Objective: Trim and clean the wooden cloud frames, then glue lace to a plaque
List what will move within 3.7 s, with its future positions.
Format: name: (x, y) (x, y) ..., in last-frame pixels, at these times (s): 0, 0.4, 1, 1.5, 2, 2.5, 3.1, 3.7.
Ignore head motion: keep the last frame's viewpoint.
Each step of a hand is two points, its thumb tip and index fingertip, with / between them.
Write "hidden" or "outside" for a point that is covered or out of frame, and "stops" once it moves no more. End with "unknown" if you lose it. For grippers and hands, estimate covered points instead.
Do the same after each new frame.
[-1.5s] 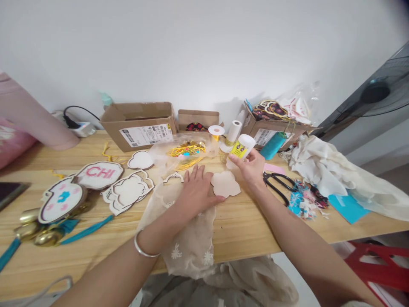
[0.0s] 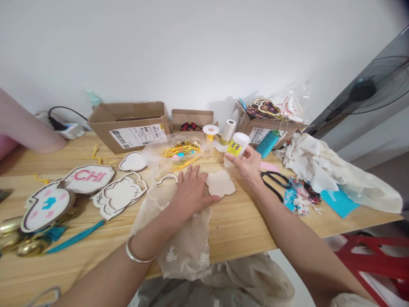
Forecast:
white glue bottle with yellow label: (236, 148) (239, 149) (238, 148) (238, 151) (239, 149) (229, 153) stops
right hand: (226, 155)/(232, 148) (227, 156)/(231, 148) (227, 158)/(231, 150) (230, 159)/(233, 152) (231, 157)/(234, 151) (217, 161)/(223, 152) (219, 160)/(224, 153) (217, 157)/(224, 152)

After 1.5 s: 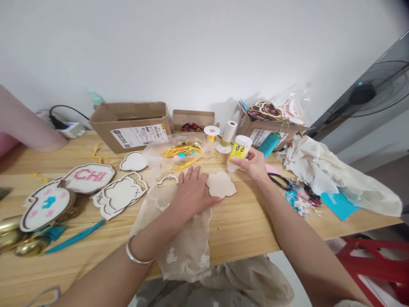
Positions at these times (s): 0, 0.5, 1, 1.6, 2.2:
white glue bottle with yellow label: (239, 151) (240, 150) (230, 153) stops
right hand: (231, 159)/(234, 152) (232, 157)/(235, 152) (218, 162)/(224, 152) (220, 160)/(225, 153) (218, 157)/(225, 152)

